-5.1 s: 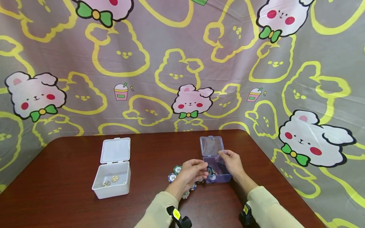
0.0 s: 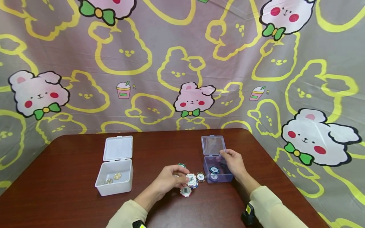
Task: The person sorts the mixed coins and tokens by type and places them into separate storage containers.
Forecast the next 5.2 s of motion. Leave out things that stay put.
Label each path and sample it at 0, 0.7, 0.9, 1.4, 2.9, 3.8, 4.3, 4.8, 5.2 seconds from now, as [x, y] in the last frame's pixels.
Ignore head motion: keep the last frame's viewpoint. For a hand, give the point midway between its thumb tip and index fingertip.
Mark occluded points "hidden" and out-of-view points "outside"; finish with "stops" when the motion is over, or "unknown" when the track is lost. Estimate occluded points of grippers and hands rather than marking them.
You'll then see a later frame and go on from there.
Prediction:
white poker chip: [191, 179] [205, 173] [208, 171] [211, 166] [211, 170] stops
left hand: [189, 177] [204, 171] [207, 170] [209, 165] [194, 171] [177, 175] stops

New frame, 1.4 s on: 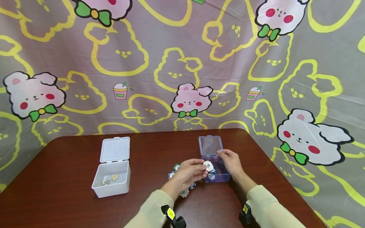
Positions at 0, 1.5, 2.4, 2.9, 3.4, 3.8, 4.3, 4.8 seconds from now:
left hand: [206, 165] [191, 171] [175, 176] [174, 177] [174, 177] stops

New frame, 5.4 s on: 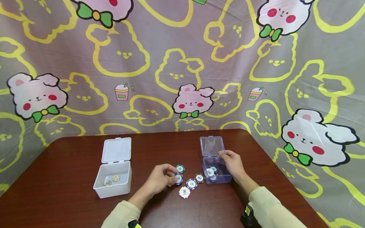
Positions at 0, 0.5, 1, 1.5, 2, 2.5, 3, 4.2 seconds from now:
blue poker chip: [178, 179] [185, 177] [192, 175] [200, 172] [207, 168] [209, 167] [210, 174] [210, 174]
left hand: [177, 177] [184, 176] [190, 174] [198, 171] [205, 167] [207, 164] [205, 166] [180, 160]

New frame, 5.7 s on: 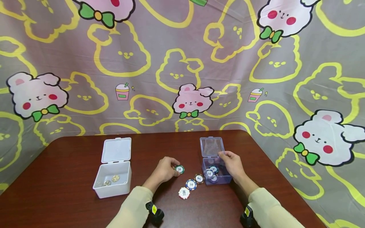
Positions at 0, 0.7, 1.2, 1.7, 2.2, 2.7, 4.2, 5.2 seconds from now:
green poker chip: [180, 169] [180, 169] [179, 168] [179, 169] [179, 167] [186, 168] [210, 173] [210, 173]
left hand: [180, 171] [179, 171] [179, 170] [177, 168] [178, 167] [185, 167] [207, 165] [193, 174]

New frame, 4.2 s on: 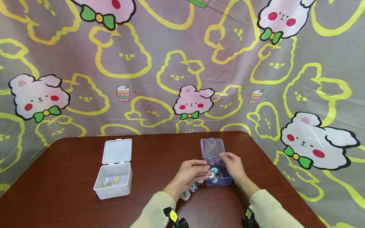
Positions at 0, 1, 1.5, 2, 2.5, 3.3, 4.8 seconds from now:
left hand: [208, 166] [194, 176] [186, 184] [184, 191] [184, 196] stops

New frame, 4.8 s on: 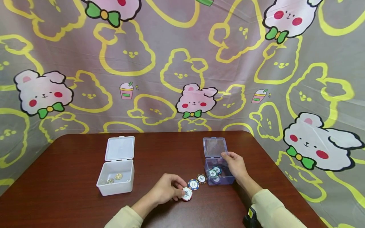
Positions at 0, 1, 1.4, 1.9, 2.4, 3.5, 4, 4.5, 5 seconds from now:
white poker chip: [186, 194] [198, 177] [205, 174] [213, 170] stops
left hand: [186, 192] [196, 176] [203, 172] [210, 168] [210, 167] [200, 175] [194, 180] [193, 182] [195, 186]

